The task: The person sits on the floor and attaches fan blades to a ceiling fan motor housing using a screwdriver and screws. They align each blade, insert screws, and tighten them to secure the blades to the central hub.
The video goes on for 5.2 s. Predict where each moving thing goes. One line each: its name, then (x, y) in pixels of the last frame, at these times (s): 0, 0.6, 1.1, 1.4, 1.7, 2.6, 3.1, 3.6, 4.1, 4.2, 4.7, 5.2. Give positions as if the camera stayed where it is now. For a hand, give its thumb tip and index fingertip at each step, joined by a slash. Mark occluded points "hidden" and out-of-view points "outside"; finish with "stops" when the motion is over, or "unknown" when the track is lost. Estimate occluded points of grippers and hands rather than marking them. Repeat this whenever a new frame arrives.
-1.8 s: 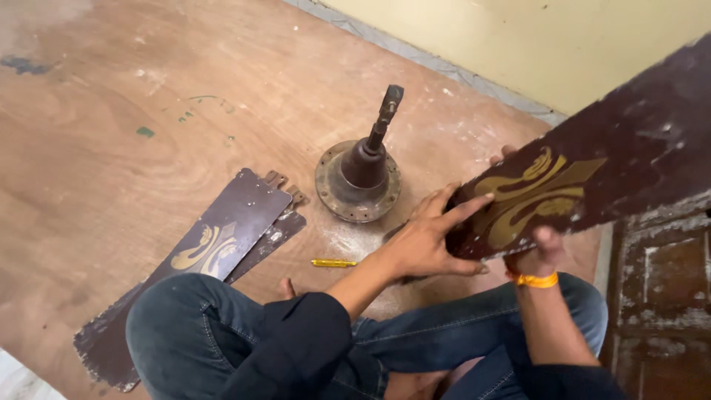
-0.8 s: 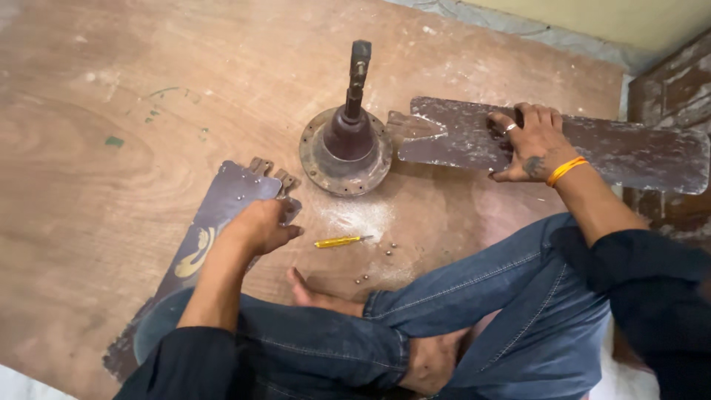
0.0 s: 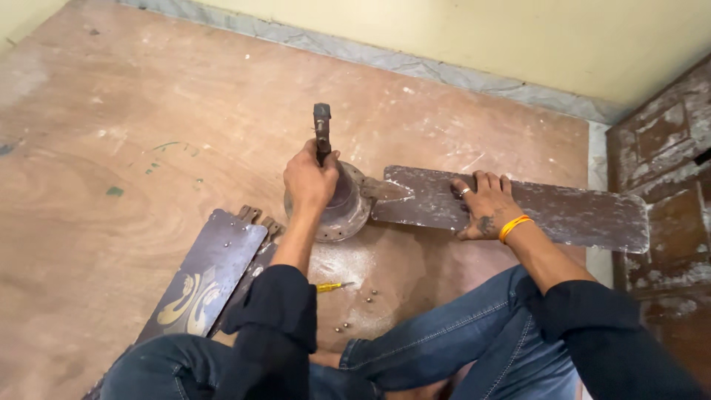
brown fan blade with gold motif: (514, 209) (513, 213) (513, 216) (504, 231) (483, 241) (461, 246) (440, 246) (436, 247) stops
left hand: (334, 153)/(322, 146) (319, 135)/(308, 134) (319, 137)/(313, 128) (319, 137)/(316, 126) (313, 139)/(308, 130) (334, 147)/(328, 137) (332, 147)/(326, 142) (332, 149)/(325, 144) (332, 154)/(326, 145) stops
right hand: (458, 240)/(454, 180) (457, 240)/(456, 182) (461, 243)/(454, 186) (462, 265)/(455, 203) (466, 280)/(446, 207) (452, 278)/(424, 214) (451, 281)/(425, 215) (450, 287)/(423, 216) (442, 280)/(426, 212) stops

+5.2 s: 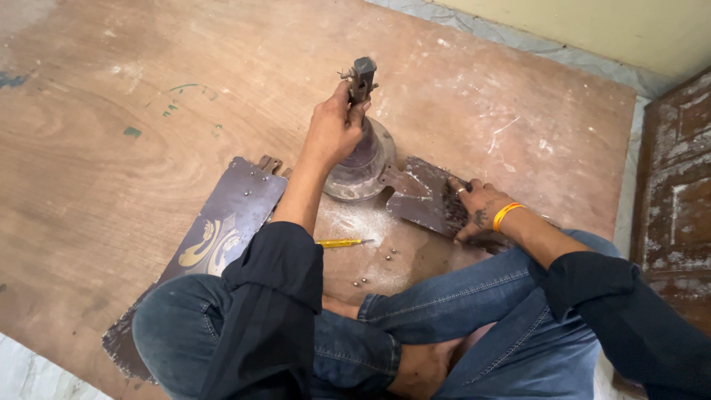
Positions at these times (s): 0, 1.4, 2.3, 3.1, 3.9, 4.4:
brown fan blade with gold motif: (458, 208) (459, 210) (474, 221) (478, 208) stops
small metal screw: hidden hidden (445, 167) (443, 166) (401, 158) (393, 165)
right hand: (460, 244)/(452, 176) (462, 244)/(457, 178) (450, 220)/(463, 167) (450, 170)/(445, 165) (403, 163)/(405, 152) (399, 171)/(395, 164)

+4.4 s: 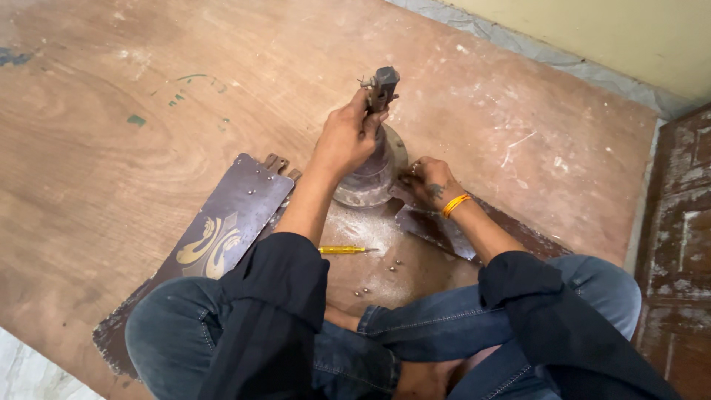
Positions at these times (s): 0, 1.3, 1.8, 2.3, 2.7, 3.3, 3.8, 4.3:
right hand: (410, 180)/(406, 173) (390, 179)/(406, 186) (412, 175)/(413, 170) (402, 186)/(396, 180) (387, 190)/(404, 187) (410, 164)/(413, 179) (395, 190)/(397, 184) (390, 190)/(398, 182)

